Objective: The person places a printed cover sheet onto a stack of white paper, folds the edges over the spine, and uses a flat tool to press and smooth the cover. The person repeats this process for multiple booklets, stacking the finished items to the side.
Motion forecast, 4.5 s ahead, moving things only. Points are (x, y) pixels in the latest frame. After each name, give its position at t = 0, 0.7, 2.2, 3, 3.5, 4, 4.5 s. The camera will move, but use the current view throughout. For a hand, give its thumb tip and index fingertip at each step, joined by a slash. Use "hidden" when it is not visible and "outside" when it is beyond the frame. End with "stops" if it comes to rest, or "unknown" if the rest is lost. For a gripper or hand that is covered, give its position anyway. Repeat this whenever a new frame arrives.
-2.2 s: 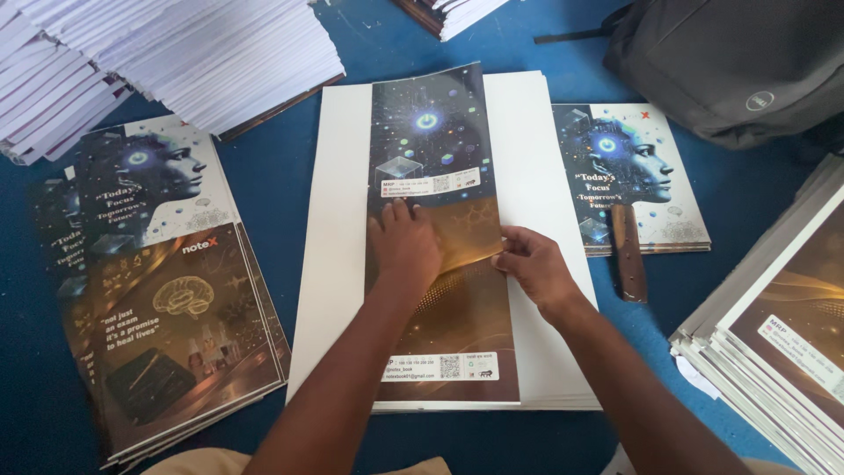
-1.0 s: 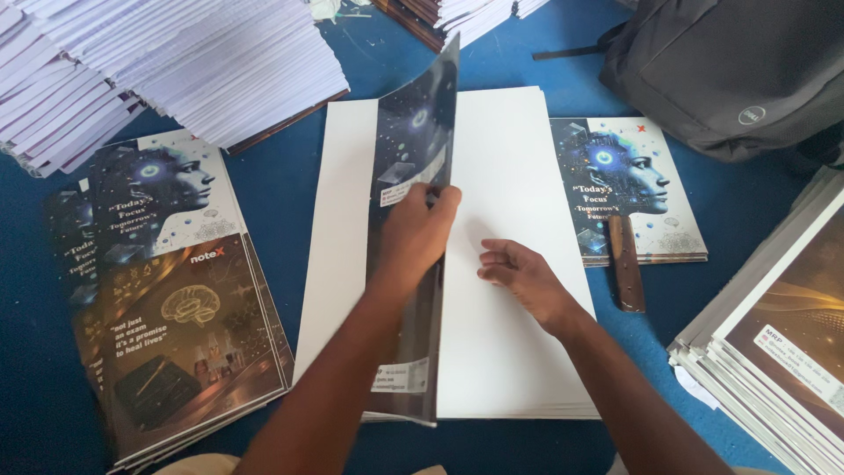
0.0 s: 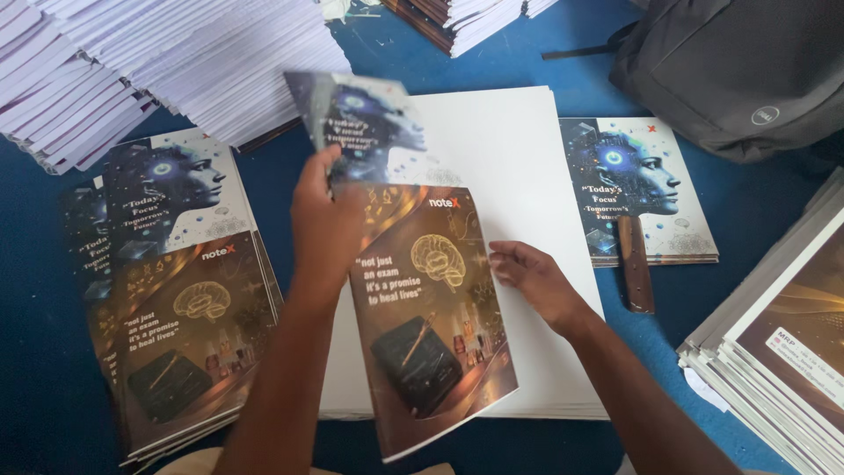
printed cover sheet: (402, 218) (371, 250) (204, 262) (170, 242) (192, 248) stops
left hand: (353, 187)/(337, 150) (333, 262)/(313, 243) (166, 263)/(161, 246) (139, 234)/(115, 220) (104, 244)/(89, 232) (161, 217)/(164, 205) (287, 237)/(285, 222)

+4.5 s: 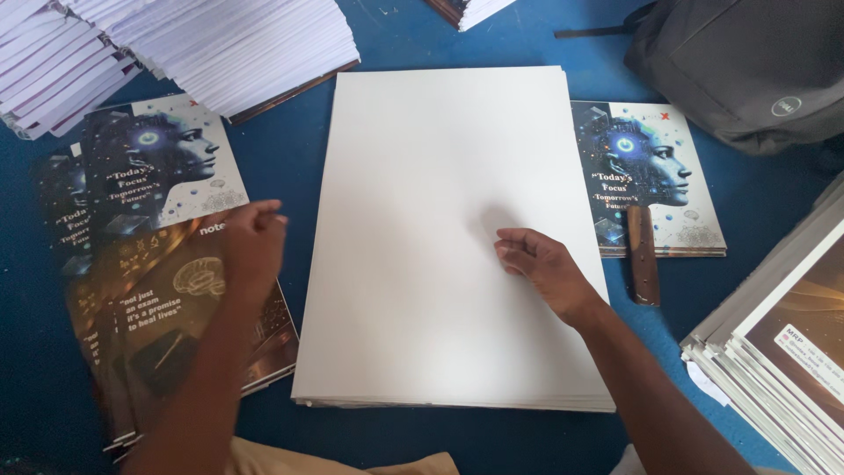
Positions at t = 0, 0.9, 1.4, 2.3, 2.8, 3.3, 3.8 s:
printed cover sheet: (452, 224) (452, 224) (452, 224) (458, 224) (459, 223) (465, 225) (476, 224)
left hand: (280, 220)/(277, 205) (368, 263)/(344, 228) (371, 264)/(352, 235) (373, 265)/(354, 235) (372, 264)/(354, 235) (375, 265)/(357, 236) (385, 272)/(372, 236)
right hand: (502, 250)/(497, 236) (503, 250)/(499, 236) (525, 260)/(520, 233) (542, 253)/(576, 223) (567, 241)/(608, 195) (589, 228)/(602, 207) (614, 221)/(625, 200)

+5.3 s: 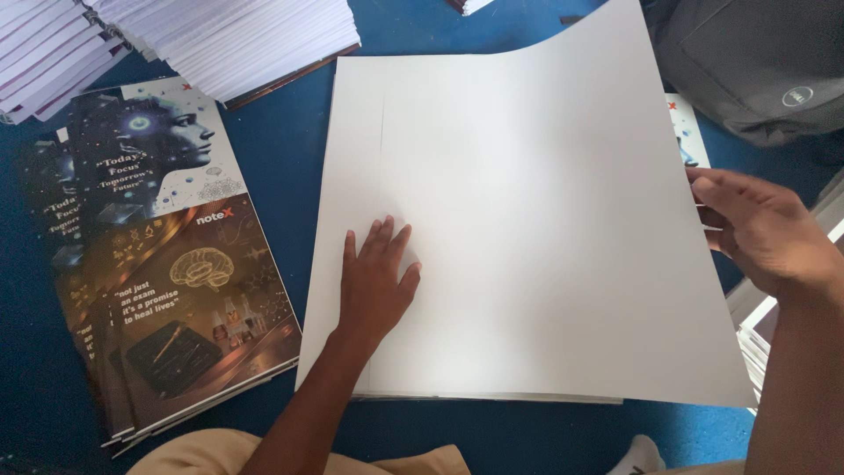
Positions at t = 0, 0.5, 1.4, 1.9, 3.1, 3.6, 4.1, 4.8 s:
printed cover sheet: (514, 218) (521, 216) (506, 213) (523, 207) (498, 190) (484, 188) (481, 186) (475, 190)
left hand: (416, 265)/(404, 229) (421, 262)/(410, 226) (432, 262)/(421, 224) (429, 258)/(421, 227) (432, 234)/(429, 237) (437, 235)/(426, 240) (428, 239)/(419, 241) (417, 243)/(385, 204)
right hand: (699, 181)/(684, 185) (681, 180)/(655, 170) (572, 192)/(577, 164) (518, 216)/(560, 159) (462, 231)/(501, 172) (452, 234)/(479, 177) (476, 213)/(509, 154) (466, 219)/(496, 158)

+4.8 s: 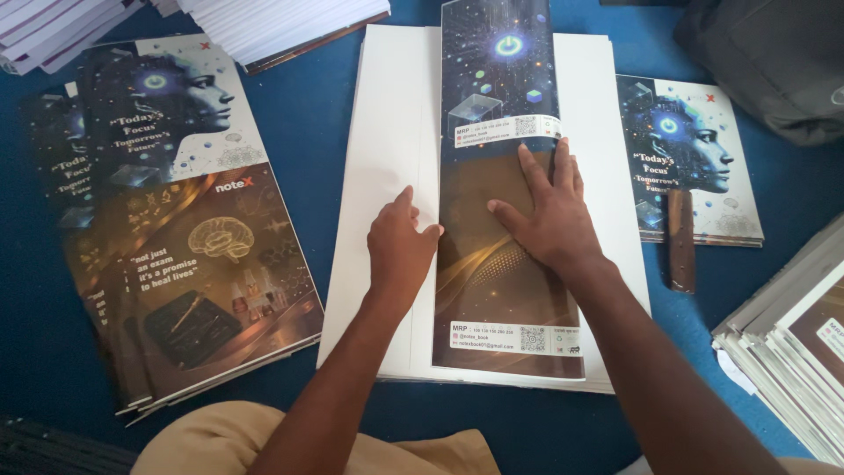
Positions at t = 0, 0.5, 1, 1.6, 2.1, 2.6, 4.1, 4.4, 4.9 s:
printed cover sheet: (501, 178) (492, 179) (488, 181) (488, 183) (488, 183) stops
left hand: (439, 230)/(407, 189) (430, 230)/(402, 188) (424, 229)/(403, 189) (421, 230)/(406, 191) (437, 235)/(438, 202) (464, 209)/(459, 168) (474, 200)/(451, 168) stops
right hand: (492, 208)/(526, 146) (478, 210)/(509, 148) (473, 211)/(503, 151) (472, 212)/(501, 154) (470, 214)/(500, 157) (470, 214)/(499, 159) (481, 203)/(509, 164) stops

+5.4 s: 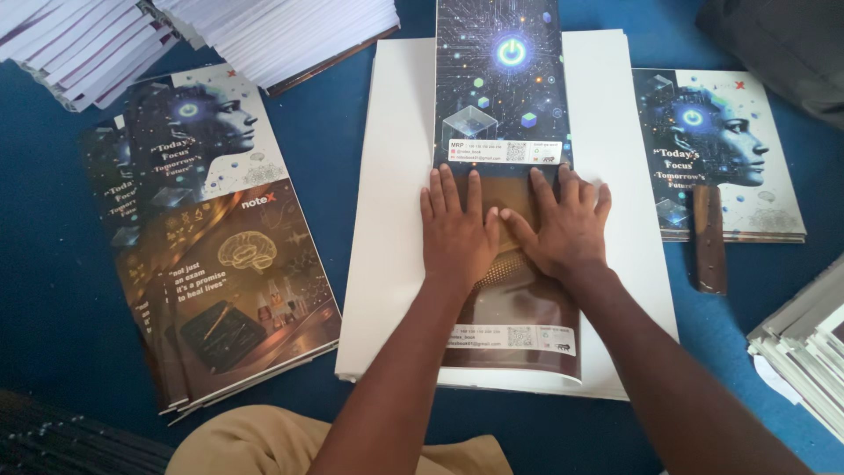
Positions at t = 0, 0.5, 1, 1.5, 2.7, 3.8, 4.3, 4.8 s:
flat brown wooden tool: (709, 239) (709, 239) (709, 239) (704, 238) (610, 205) (571, 211) (570, 184) (572, 164)
right hand: (505, 215)/(537, 169) (560, 202)/(571, 180) (614, 209)/(616, 196) (701, 221)/(712, 209) (606, 208)/(603, 179) (567, 219)/(559, 190) (568, 194)/(561, 164) (568, 175)/(561, 145)

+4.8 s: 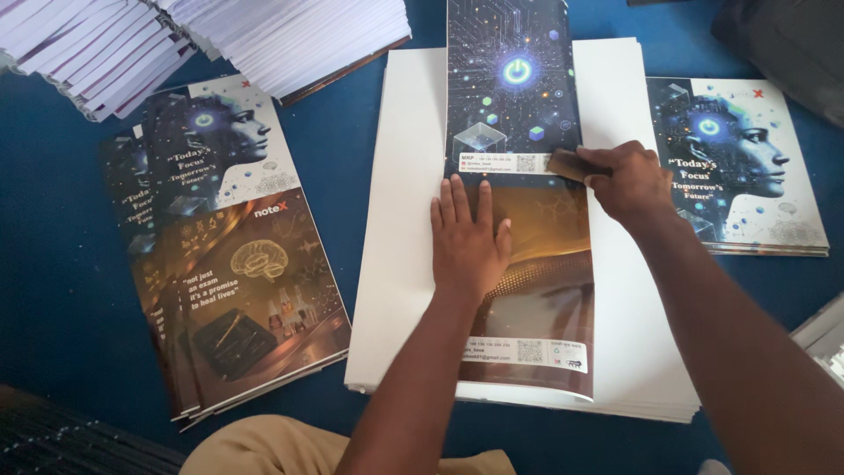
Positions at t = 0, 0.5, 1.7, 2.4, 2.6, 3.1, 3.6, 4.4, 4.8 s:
flat brown wooden tool: (589, 173) (588, 155) (584, 121) (583, 104) (582, 101) (580, 90) (582, 78) (576, 62) (578, 66)
right hand: (587, 182)/(579, 151) (586, 164)/(584, 135) (582, 131)/(584, 105) (583, 118)/(584, 92) (584, 115)/(584, 90) (582, 103)/(584, 79) (583, 93)/(588, 71) (575, 72)/(584, 52) (576, 78)/(584, 54)

